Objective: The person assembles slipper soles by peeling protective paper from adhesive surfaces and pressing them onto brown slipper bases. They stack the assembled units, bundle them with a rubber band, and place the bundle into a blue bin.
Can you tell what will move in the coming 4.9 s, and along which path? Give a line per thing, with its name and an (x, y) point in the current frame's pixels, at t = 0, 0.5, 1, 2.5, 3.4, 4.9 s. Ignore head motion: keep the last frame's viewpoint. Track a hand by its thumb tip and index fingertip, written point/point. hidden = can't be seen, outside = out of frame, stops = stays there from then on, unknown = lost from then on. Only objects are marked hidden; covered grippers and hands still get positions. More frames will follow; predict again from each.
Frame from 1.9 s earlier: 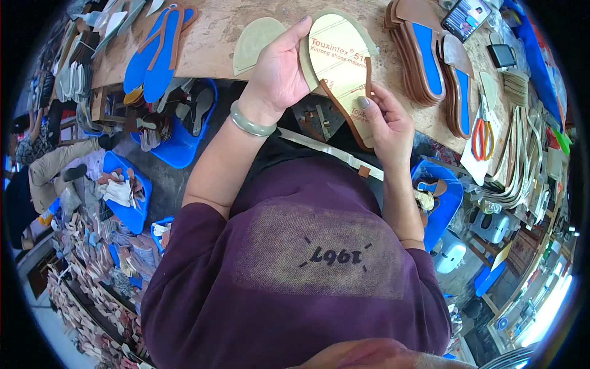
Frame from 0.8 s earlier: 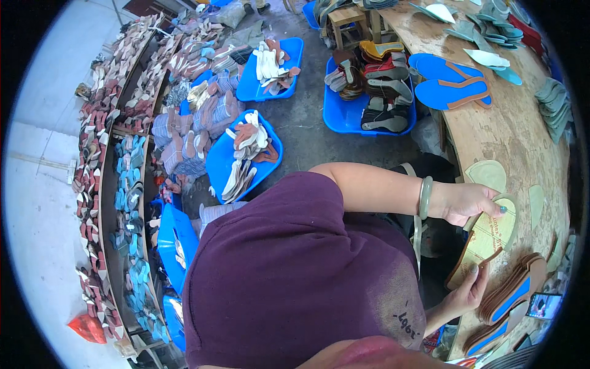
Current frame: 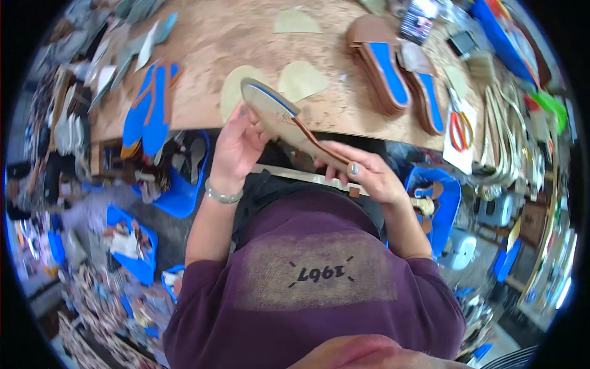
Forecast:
blue insole with brown trim: (295, 127) (427, 82) (427, 80) (437, 83) hidden hidden
blue insole with brown trim: (158, 109) (158, 109) (158, 109) (158, 109) (158, 109) (338, 77)
half-round leather toe piece: (267, 100) (419, 58) (422, 60) (436, 60) hidden hidden
left hand: (239, 108)/(258, 91) (248, 124)/(262, 112) (266, 121)/(279, 112) (265, 128)/(278, 119) (255, 132)/(255, 115) (273, 22)/(262, 21)
right hand: (345, 170)/(323, 144) (426, 112)/(438, 97) (420, 117)/(434, 100) (439, 111)/(442, 101) (300, 107)/(291, 92) (340, 116)/(363, 84)

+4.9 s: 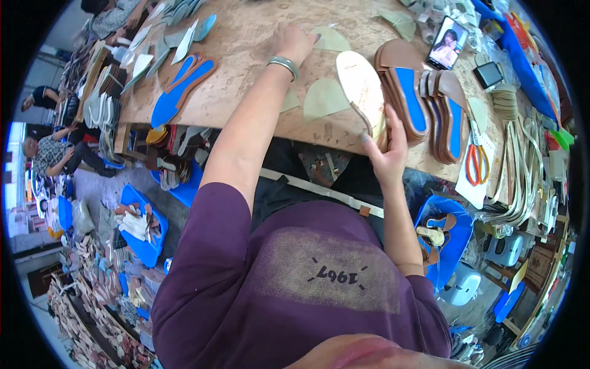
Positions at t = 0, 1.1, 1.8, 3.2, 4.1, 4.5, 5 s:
blue insole with brown trim: (366, 97) (360, 79) (346, 121) (346, 125) (416, 85) (409, 76) (410, 85)
half-round leather toe piece: (329, 40) (331, 105) (318, 102) (328, 96) (409, 49) (400, 53) (401, 53)
left hand: (311, 35)/(301, 32) (309, 98)/(332, 90) (295, 81)/(329, 66) (317, 94)/(336, 86) (239, 108)/(245, 95) (226, 114)/(228, 104) (188, 88)/(179, 74)
right hand: (362, 136)/(387, 107) (354, 138)/(369, 98) (341, 164)/(368, 131) (344, 166)/(367, 136) (427, 92)/(430, 79) (410, 87)/(416, 70) (282, 111)/(278, 99)

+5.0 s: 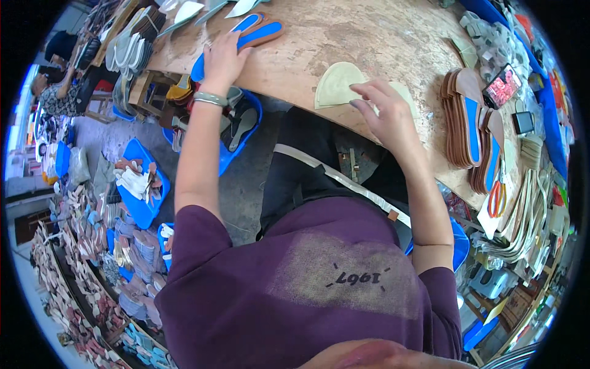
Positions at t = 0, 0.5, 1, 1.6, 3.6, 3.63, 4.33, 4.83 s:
blue insole with brown trim: (235, 46) (394, 102) (427, 113) (459, 102) (406, 133) (405, 133) (511, 152) (494, 140)
half-round leather toe piece: (401, 96) (401, 96) (387, 99) (408, 118) (408, 102) (407, 103) (523, 123) (494, 122)
left hand: (245, 47)/(239, 30) (383, 128)/(400, 125) (383, 100)/(379, 88) (410, 117)/(420, 111) (394, 89)/(424, 96) (395, 89)/(424, 96) (372, 82)/(375, 61) (240, 45)/(223, 28)
right hand: (358, 104)/(358, 90) (384, 172)/(399, 127) (411, 161)/(439, 135) (454, 158)/(457, 116) (397, 183)/(435, 155) (397, 183)/(434, 155) (503, 183)/(509, 176) (489, 146)/(501, 136)

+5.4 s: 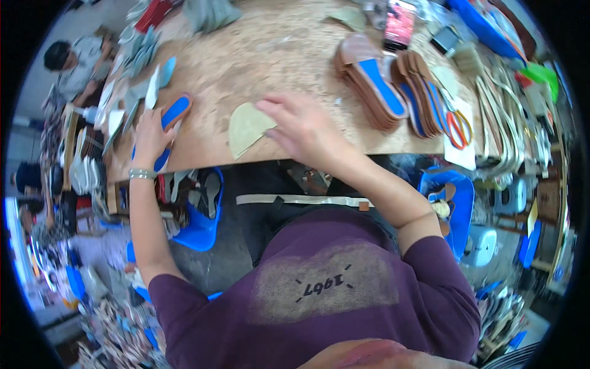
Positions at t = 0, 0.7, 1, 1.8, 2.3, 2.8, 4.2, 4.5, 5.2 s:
blue insole with brown trim: (168, 122) (306, 63) (314, 72) (323, 67) (275, 75) (311, 135) (314, 137) (315, 137) (447, 83)
blue insole with brown trim: hidden hidden hidden (304, 73) (232, 131) stops
half-round leather toe piece: (249, 127) (249, 127) (245, 127) (263, 102) (256, 132) (268, 118) (293, 111) (296, 110) (439, 55)
left hand: (170, 129)/(163, 108) (274, 74)/(288, 46) (231, 120)/(222, 109) (245, 96)/(245, 87) (239, 117)/(255, 110) (252, 103)/(282, 90) (265, 97)/(300, 86) (279, 104)/(299, 89) (236, 116)/(260, 94)
right hand: (272, 134)/(261, 105) (295, 85)/(306, 62) (297, 95)/(305, 79) (333, 83)/(331, 66) (299, 87)/(292, 70) (348, 161)/(345, 139) (348, 162)/(345, 141) (347, 163)/(344, 142) (445, 103)/(450, 90)

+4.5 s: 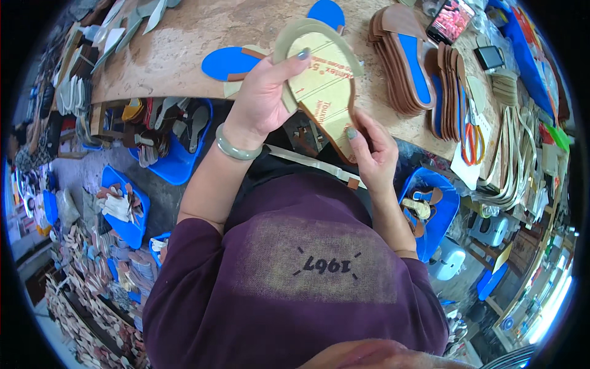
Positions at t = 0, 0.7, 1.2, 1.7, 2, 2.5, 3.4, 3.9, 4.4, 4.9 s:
blue insole with brown trim: (325, 92) (480, 96) (450, 81) (443, 84) (443, 84) (443, 84) (443, 84) (443, 84) (443, 84) hidden
blue insole with brown trim: (238, 65) (238, 65) (238, 65) (242, 64) (282, 24) (276, 92) (279, 92) (278, 94) (282, 101) (452, 84)
half-round leather toe piece: (313, 55) (483, 66) (447, 56) (435, 51) (435, 51) (435, 51) (435, 51) (435, 51) (435, 51) hidden
half-round leather toe piece: hidden (274, 62) (229, 80) (185, 91) (218, 87) (248, 61) (257, 63) (258, 65) (262, 66) (447, 56)
left hand: (295, 43)/(323, 36) (239, 46)/(275, 29) (201, 75)/(229, 52) (166, 90)/(186, 64) (196, 78)/(222, 61) (216, 47)/(262, 29) (223, 46)/(273, 32) (226, 48)/(275, 35) (250, 60)/(279, 47) (224, 57)/(225, 42)
right hand: (351, 133)/(355, 109) (471, 113)/(480, 104) (440, 107)/(453, 93) (278, 84)/(270, 60) (314, 51)/(304, 31) (327, 124)/(319, 108) (331, 124)/(323, 107) (330, 125)/(322, 108) (342, 132)/(305, 116) (452, 110)/(462, 101)

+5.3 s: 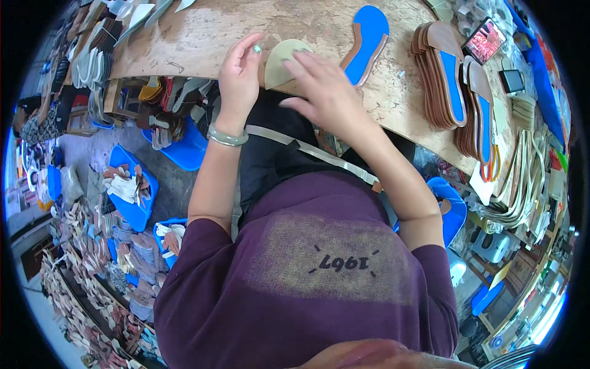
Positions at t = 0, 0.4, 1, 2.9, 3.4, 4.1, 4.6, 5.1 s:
blue insole with brown trim: (365, 46) (365, 46) (402, 50) (347, 97) (348, 97) (345, 98) (349, 108) (347, 91)
half-round leather toe piece: (284, 62) (271, 93) (307, 63) (332, 61) (333, 62) (331, 63) (341, 66) (344, 52)
left hand: (256, 50)/(258, 38) (244, 95)/(274, 94) (280, 47)/(315, 41) (299, 41)/(341, 43) (301, 42)/(340, 42) (300, 42)/(338, 44) (326, 58)/(343, 54) (333, 68)/(349, 61)
right hand: (294, 93)/(291, 62) (267, 131)/(264, 117) (421, 89)/(431, 64) (384, 154)/(386, 128) unknown

